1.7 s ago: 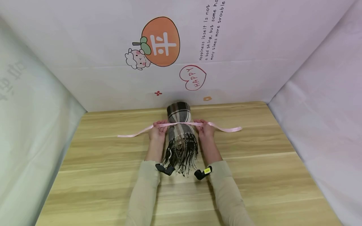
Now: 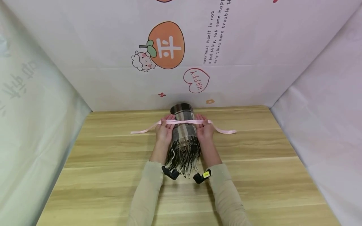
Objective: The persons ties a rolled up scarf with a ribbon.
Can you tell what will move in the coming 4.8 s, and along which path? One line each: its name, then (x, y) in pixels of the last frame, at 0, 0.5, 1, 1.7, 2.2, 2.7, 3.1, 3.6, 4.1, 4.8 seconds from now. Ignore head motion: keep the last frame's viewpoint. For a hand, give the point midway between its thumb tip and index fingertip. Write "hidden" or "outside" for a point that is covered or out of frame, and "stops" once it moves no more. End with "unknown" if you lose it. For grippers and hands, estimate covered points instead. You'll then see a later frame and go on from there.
pink ribbon: (184, 122) (184, 122) (182, 126) (182, 129) (183, 133) (183, 133) (183, 133) (183, 132) stops
rolled plaid scarf with fringe: (184, 136) (184, 136) (183, 139) (184, 145) stops
left hand: (169, 116) (168, 115) (177, 119) (178, 117) (180, 124) (181, 124) (183, 122) (184, 123) stops
right hand: (207, 117) (208, 114) (193, 121) (189, 125) (194, 125) (193, 124) stops

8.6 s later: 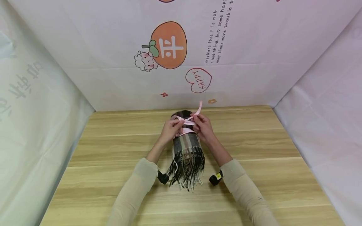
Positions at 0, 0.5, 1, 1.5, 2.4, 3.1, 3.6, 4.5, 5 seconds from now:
left hand: (187, 125) (186, 124) (186, 122) (185, 122) (186, 121) (187, 122) (187, 123) (187, 120) (186, 116)
right hand: (196, 115) (195, 121) (192, 122) (192, 125) (189, 122) (189, 123) (192, 121) (197, 115) (199, 113)

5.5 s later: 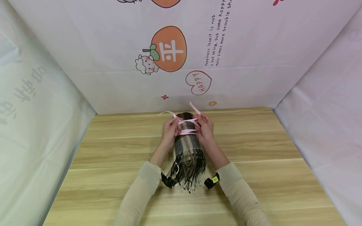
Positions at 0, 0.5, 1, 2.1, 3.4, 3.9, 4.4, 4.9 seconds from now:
pink ribbon: (188, 126) (187, 127) (187, 128) (187, 130) (186, 130) (186, 131) stops
left hand: (184, 119) (182, 122) (182, 123) (180, 125) (165, 127) (157, 130) (155, 132) (153, 134)
right hand: (202, 115) (203, 117) (204, 117) (205, 118) (220, 121) (227, 123) (227, 126) (226, 128)

